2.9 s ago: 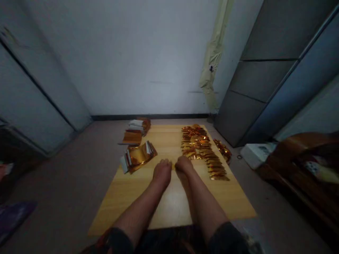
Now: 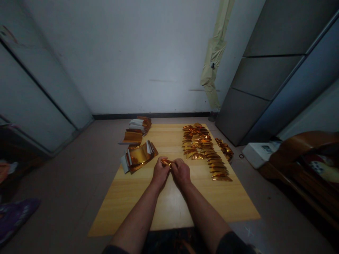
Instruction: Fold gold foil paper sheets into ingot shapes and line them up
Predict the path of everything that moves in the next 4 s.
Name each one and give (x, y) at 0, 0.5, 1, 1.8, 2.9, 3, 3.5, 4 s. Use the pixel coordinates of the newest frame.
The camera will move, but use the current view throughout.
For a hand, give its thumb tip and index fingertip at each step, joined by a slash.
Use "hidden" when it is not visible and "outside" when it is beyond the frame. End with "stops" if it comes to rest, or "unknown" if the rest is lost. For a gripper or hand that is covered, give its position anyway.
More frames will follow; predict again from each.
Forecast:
folded gold foil ingot: (167, 163) (168, 162) (168, 161) (168, 162) (172, 164) (175, 164) (205, 144) (203, 146)
right hand: (174, 163)/(171, 166) (174, 163)/(172, 166) (172, 162)/(170, 165) (172, 162)/(170, 164) (177, 163)/(177, 164) (180, 163)/(179, 164) (206, 148)/(205, 148) (203, 148)/(203, 149)

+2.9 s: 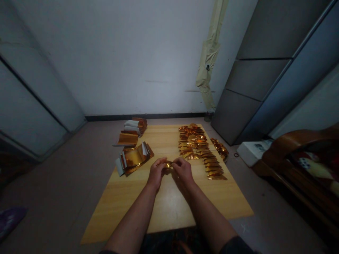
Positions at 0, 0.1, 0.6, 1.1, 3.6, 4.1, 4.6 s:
folded gold foil ingot: (168, 165) (171, 165) (200, 144) (199, 146) hidden hidden hidden
gold foil sheet with white back: hidden hidden hidden hidden (144, 149) (169, 168) (163, 159)
left hand: (167, 164)/(167, 158) (169, 164)/(168, 158) (167, 168)/(166, 164) (167, 169)/(166, 165) (131, 149)/(134, 150) (159, 165)/(158, 171) (152, 160)/(153, 163)
right hand: (174, 164)/(173, 165) (176, 164)/(175, 165) (202, 148)/(201, 148) (199, 148)/(199, 149) (168, 175)/(166, 166) (171, 165)/(169, 159) unknown

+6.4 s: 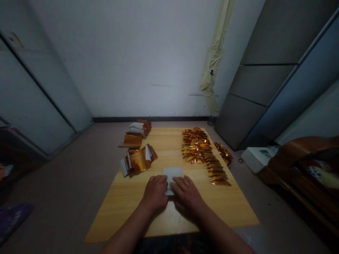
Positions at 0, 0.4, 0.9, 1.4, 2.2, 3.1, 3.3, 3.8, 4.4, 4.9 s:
gold foil sheet with white back: (172, 179) (173, 174) (169, 175) (170, 176) (170, 173) (170, 173) (169, 173) (170, 172) (172, 170) (171, 170)
left hand: (167, 193)/(168, 189) (166, 178)/(167, 182) (163, 180)/(164, 169) (164, 177)/(166, 170) (163, 182)/(169, 175) (164, 181)/(170, 174) (164, 182)/(169, 173) (169, 176)/(170, 175) (166, 173)/(169, 170) (166, 173)/(169, 170)
right hand: (176, 199)/(170, 185) (181, 180)/(176, 178) (174, 168)/(173, 171) (174, 168)/(174, 169) (176, 166)/(175, 167) (177, 166)/(175, 165) (177, 166)/(176, 165) (179, 167)/(179, 165) (178, 172)/(177, 174) (172, 174)/(177, 170)

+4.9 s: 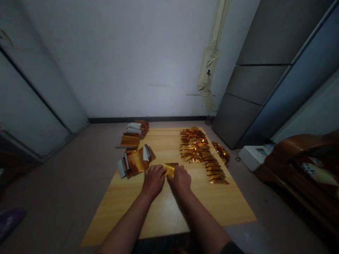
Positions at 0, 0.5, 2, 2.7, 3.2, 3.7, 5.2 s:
left hand: (164, 174)/(167, 170) (163, 174)/(167, 170) (164, 166)/(163, 173) (163, 168)/(163, 163) (164, 168)/(163, 164) (165, 168)/(164, 168) (163, 176)/(166, 168)
right hand: (171, 174)/(175, 170) (178, 174)/(180, 173) (178, 166)/(178, 171) (178, 166)/(179, 169) (180, 166)/(180, 168) (179, 168)/(180, 168) (173, 176)/(177, 172)

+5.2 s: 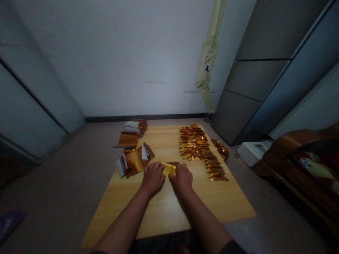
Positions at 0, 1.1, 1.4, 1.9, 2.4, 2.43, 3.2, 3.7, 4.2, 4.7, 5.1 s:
left hand: (163, 174)/(166, 166) (163, 175)/(166, 166) (163, 172)/(166, 166) (161, 165)/(163, 166) (161, 165)/(163, 168) (161, 165)/(163, 168) (162, 164)/(161, 166) (162, 164)/(161, 164) (162, 165)/(162, 166) (163, 166)/(162, 166) (160, 167)/(162, 166)
right hand: (173, 174)/(176, 170) (176, 178)/(173, 175) (176, 173)/(174, 172) (175, 165)/(175, 167) (176, 163)/(175, 165) (175, 163)/(175, 164) (175, 163)/(176, 164) (175, 163)/(176, 163) (173, 164)/(174, 164) (171, 167)/(175, 165) (180, 167)/(176, 167)

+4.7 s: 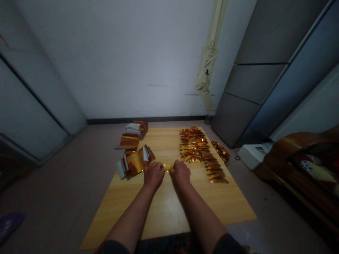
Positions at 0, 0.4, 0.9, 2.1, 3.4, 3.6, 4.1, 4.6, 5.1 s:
right hand: (172, 169)/(175, 167) (181, 169)/(177, 169) (181, 169)/(177, 167) (177, 167)/(177, 170) (177, 167)/(178, 167) (178, 167)/(178, 168) (179, 168)/(178, 168) (175, 167)/(175, 168) (175, 167)/(176, 165)

